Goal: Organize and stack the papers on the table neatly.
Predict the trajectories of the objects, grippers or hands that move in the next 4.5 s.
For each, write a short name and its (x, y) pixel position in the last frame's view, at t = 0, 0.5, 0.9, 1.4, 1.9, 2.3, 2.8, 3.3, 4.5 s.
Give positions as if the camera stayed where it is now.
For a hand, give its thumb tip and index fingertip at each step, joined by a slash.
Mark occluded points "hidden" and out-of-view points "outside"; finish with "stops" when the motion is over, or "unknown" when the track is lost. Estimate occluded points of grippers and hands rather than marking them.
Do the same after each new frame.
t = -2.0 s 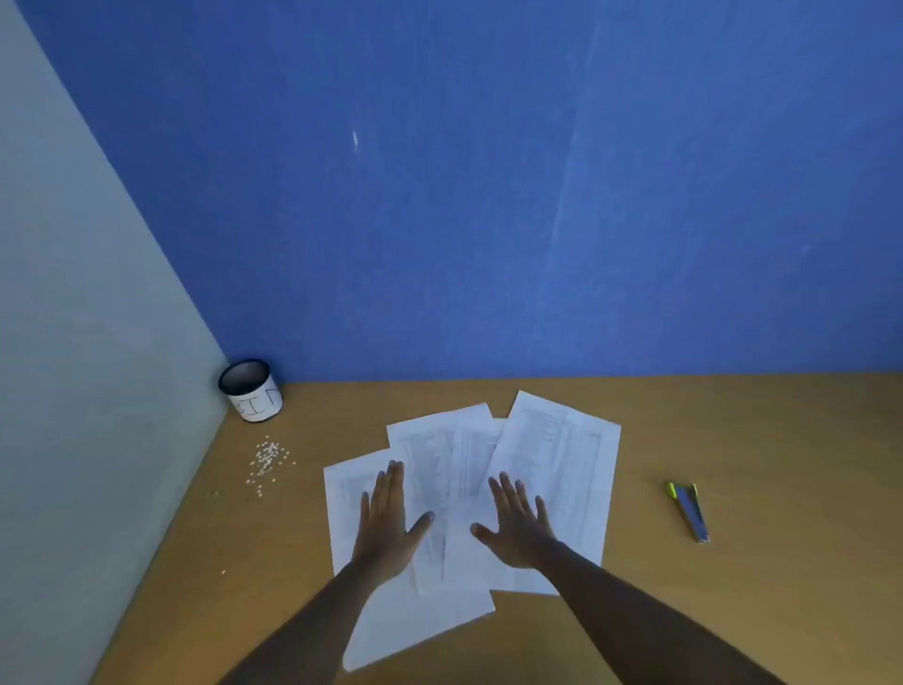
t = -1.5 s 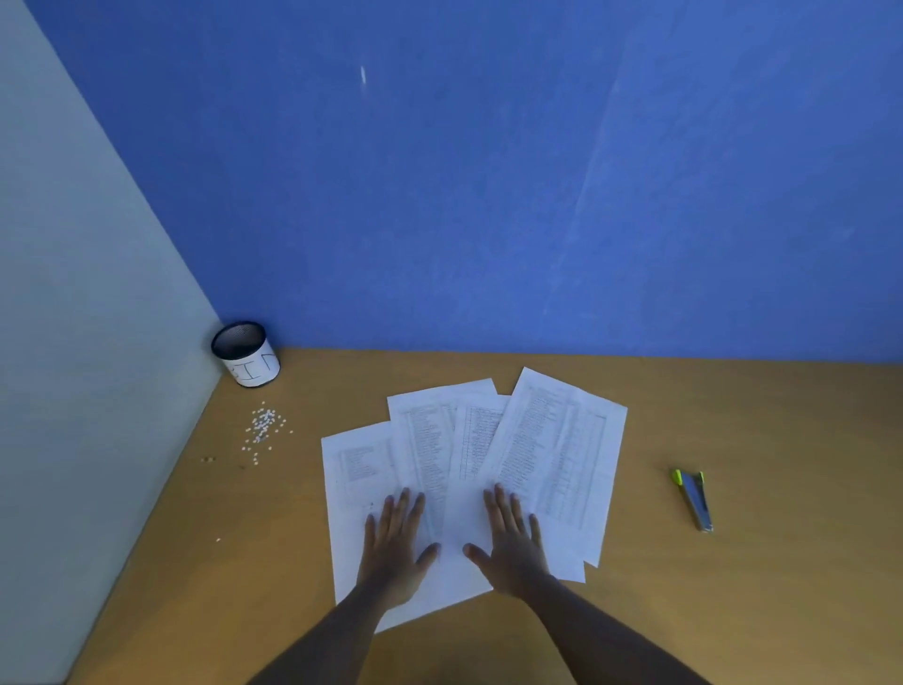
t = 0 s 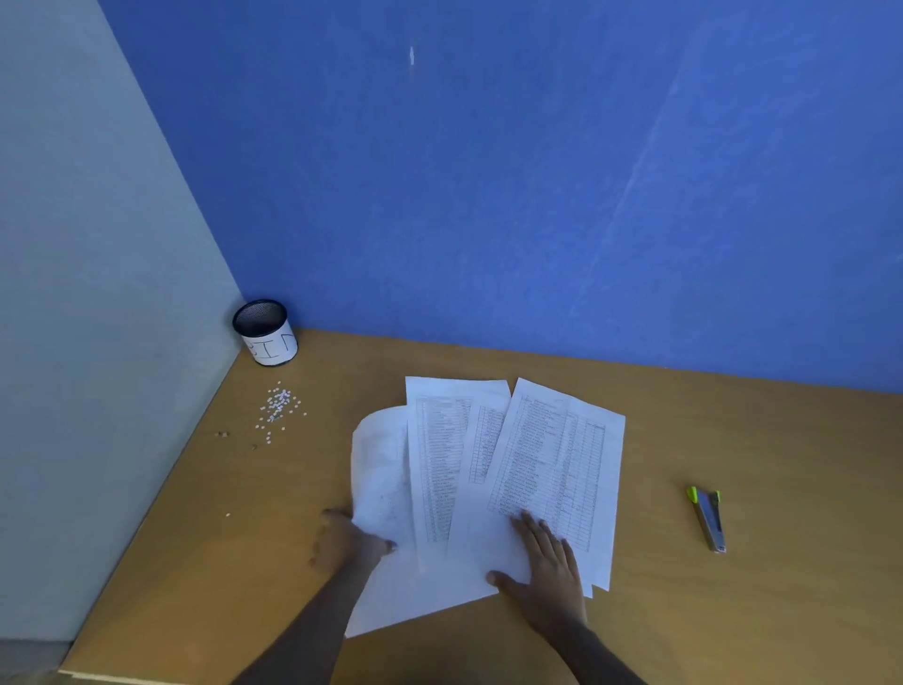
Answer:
printed paper sheet: (553, 475) (553, 475) (553, 475) (537, 488) (529, 502) (527, 502) (524, 500) (475, 507) (450, 453)
printed paper sheet: (395, 516) (385, 510) (372, 499) (370, 490) (378, 471) (367, 470) (322, 458) (357, 472) hidden
printed paper sheet: (442, 466) (442, 466) (422, 477) (416, 490) (423, 481) (416, 482) (383, 471) (396, 488) hidden
printed paper sheet: (481, 473) (481, 473) (481, 473) (481, 473) (466, 488) (459, 490) (455, 488) hidden hidden
left hand: (407, 544)/(332, 514) (358, 509)/(350, 503) (363, 501)/(356, 498) (392, 512)/(377, 492) (391, 497)/(385, 478) (382, 492)/(375, 476) (339, 484)/(329, 469) (373, 491)/(364, 478) (434, 449)/(433, 421)
right hand: (492, 565)/(516, 510) (437, 577)/(446, 516) (395, 585)/(414, 571) (446, 578)/(484, 498) (474, 573)/(489, 537) (502, 566)/(536, 509) (532, 549)/(585, 516) (495, 553)/(536, 511) (493, 496)/(485, 497)

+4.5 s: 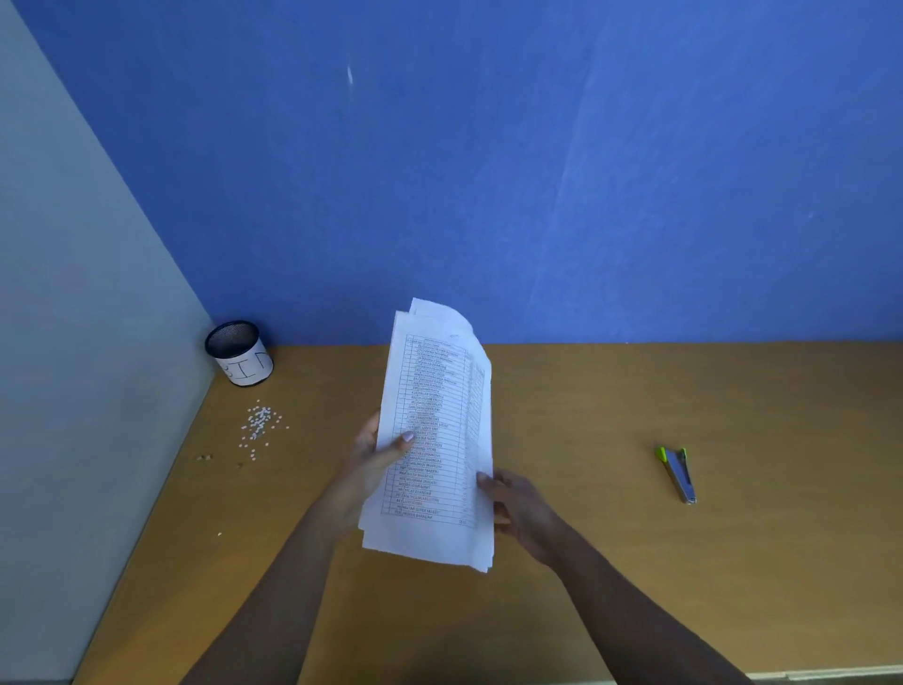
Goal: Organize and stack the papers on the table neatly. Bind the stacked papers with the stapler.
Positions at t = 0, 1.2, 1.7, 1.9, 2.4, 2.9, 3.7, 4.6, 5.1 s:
printed paper sheet: (432, 441) (488, 419) (491, 414) (489, 417) (492, 421) (510, 424) (518, 405) (483, 409) (472, 412)
green and grey stapler: (679, 473) (679, 473) (679, 473) (679, 473) (679, 473) (679, 473) (673, 461) (604, 410) (606, 368)
left hand: (415, 437)/(411, 411) (431, 407)/(437, 406) (438, 415)/(440, 411) (436, 420)/(436, 422) (445, 427)/(441, 422) (458, 412)/(461, 407) (474, 380)/(471, 382) (433, 389)/(434, 390) (417, 389)/(419, 389)
right hand: (476, 475)/(470, 478) (547, 428)/(536, 432) (548, 430)/(540, 426) (550, 433)/(539, 427) (550, 439)/(537, 438) (567, 437)/(558, 442) (646, 477)/(657, 449) (611, 393)/(585, 387) (604, 365)/(580, 364)

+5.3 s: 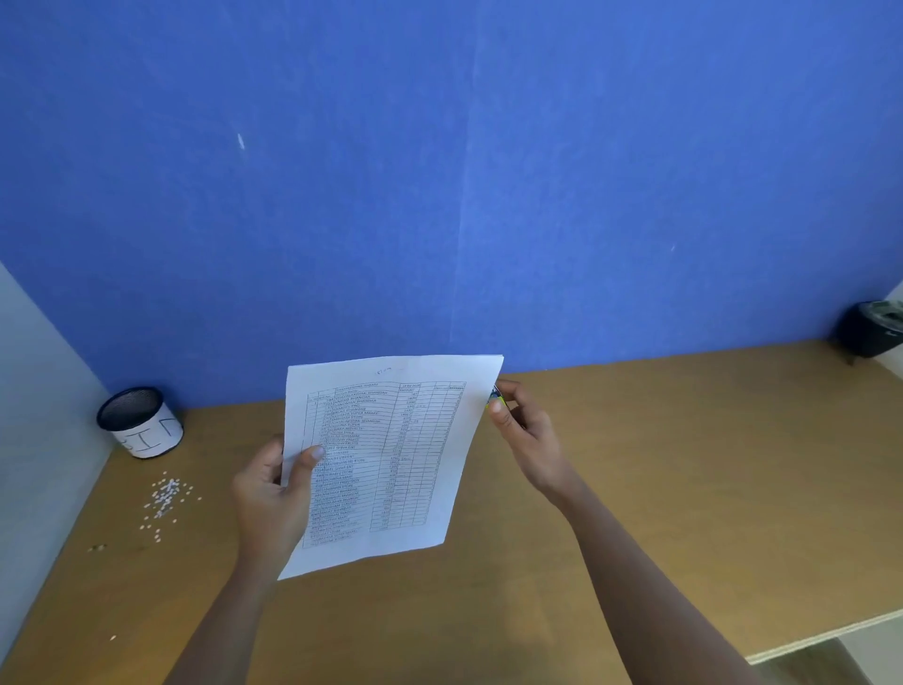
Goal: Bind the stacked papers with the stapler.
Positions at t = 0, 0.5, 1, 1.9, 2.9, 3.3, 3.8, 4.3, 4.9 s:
printed paper sheet: (381, 459) (383, 465) (390, 466) (387, 464) (382, 462) (385, 462) (405, 438) (399, 419) (369, 443)
green and grey stapler: (502, 401) (513, 405) (520, 394) (521, 392) (530, 377) (535, 376) (522, 380) (441, 477) (524, 411)
left hand: (321, 444)/(320, 448) (323, 450)/(320, 460) (328, 452)/(328, 461) (324, 452)/(324, 449) (318, 451)/(317, 443) (320, 454)/(316, 443) (348, 457)/(313, 434) (391, 385)/(428, 420) (361, 404)/(384, 427)
right hand: (490, 404)/(482, 393) (490, 399)/(487, 382) (495, 386)/(492, 376) (492, 383)/(491, 377) (496, 385)/(511, 355) (494, 373)/(509, 350) (481, 369)/(506, 361) (433, 442)/(416, 420) (505, 425)/(531, 408)

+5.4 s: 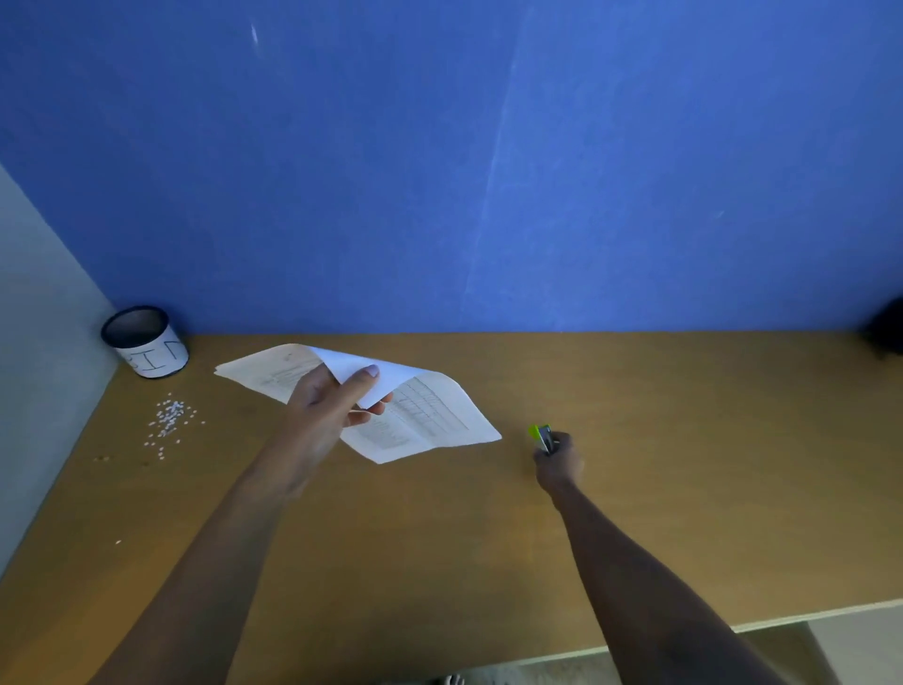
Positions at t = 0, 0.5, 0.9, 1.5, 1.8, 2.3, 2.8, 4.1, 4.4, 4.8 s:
printed paper sheet: (374, 398) (371, 386) (373, 378) (388, 361) (388, 361) (389, 368) (387, 373) (471, 314) (446, 315) (438, 371)
left hand: (371, 369)/(385, 376) (370, 359)/(383, 366) (389, 348)/(395, 366) (369, 321)/(347, 372) (368, 320)/(352, 374) (372, 317)/(376, 366) (378, 320)/(373, 378) (375, 379)/(386, 368) (370, 366)/(376, 354) (382, 373)/(388, 382)
right hand: (539, 453)/(548, 440) (535, 462)/(548, 455) (511, 366)/(523, 356) (387, 379)/(409, 340) (423, 342)/(406, 338) (413, 336)/(397, 339) (429, 337)/(399, 342) (626, 234)/(625, 235) (551, 285)/(548, 278) (494, 394)/(498, 384)

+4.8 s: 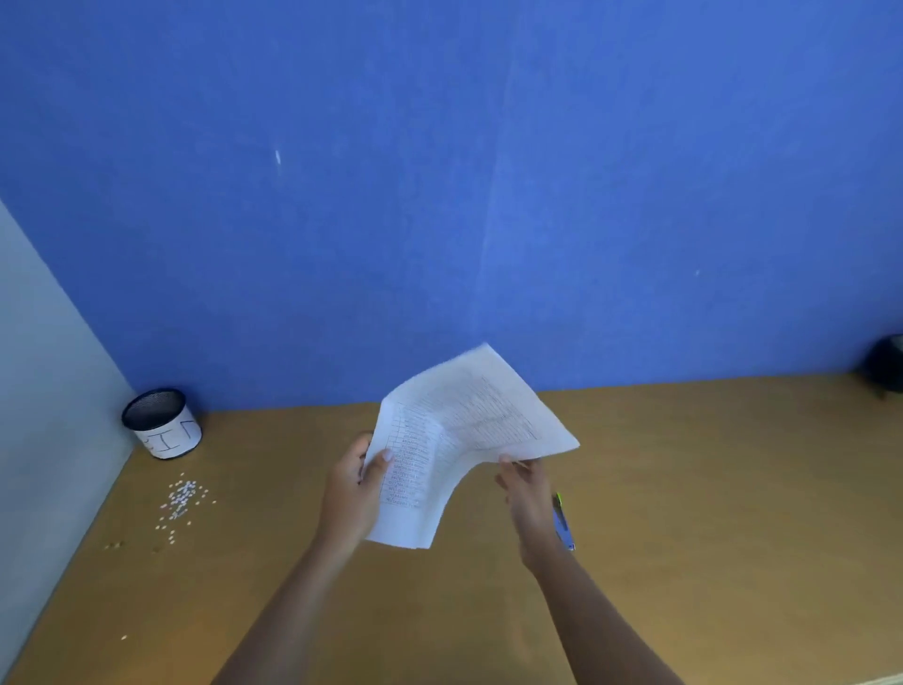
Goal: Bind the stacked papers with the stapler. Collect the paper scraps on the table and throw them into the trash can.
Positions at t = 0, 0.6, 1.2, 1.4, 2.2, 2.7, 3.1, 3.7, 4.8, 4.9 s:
printed paper sheet: (444, 438) (472, 414) (472, 465) (465, 469) (460, 462) (463, 454) stops
left hand: (391, 445)/(396, 453) (425, 416)/(431, 420) (439, 468)/(434, 470) (433, 482)/(421, 478) (462, 525)/(444, 500) (458, 519)/(445, 480) (445, 516)/(426, 475) (337, 583)/(305, 540) (77, 652)/(64, 632) (78, 650)/(67, 628)
right hand: (501, 459)/(503, 448) (507, 463)/(501, 474) (525, 479)/(528, 471) (519, 487)/(525, 468) (482, 506)/(500, 470) (486, 505)/(500, 467) (457, 514)/(463, 475) (357, 573)/(353, 521) (146, 644)/(115, 630) (138, 660)/(109, 648)

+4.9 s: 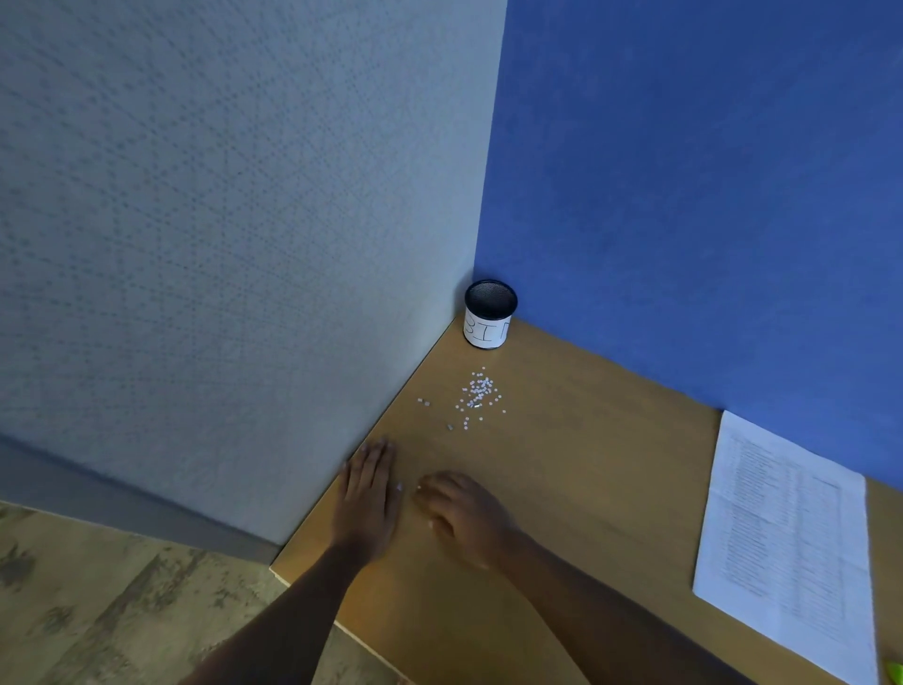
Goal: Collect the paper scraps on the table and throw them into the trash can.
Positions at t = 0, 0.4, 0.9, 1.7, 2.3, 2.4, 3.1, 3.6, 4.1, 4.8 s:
small white paper scraps: (478, 393) (478, 393) (475, 393) (470, 400) (480, 357) (485, 325) (498, 284) (471, 397) (466, 398) (463, 396)
left hand: (398, 479)/(388, 450) (417, 464)/(410, 431) (427, 454)/(419, 423) stops
right hand: (434, 519)/(416, 492) (458, 476)/(458, 445) (477, 412)/(473, 382) (465, 434)/(455, 424) (468, 354)/(465, 351) (475, 325)/(471, 323) (510, 291)/(493, 279) (491, 363)/(469, 340) (462, 430)/(466, 394) (446, 419)/(471, 381)

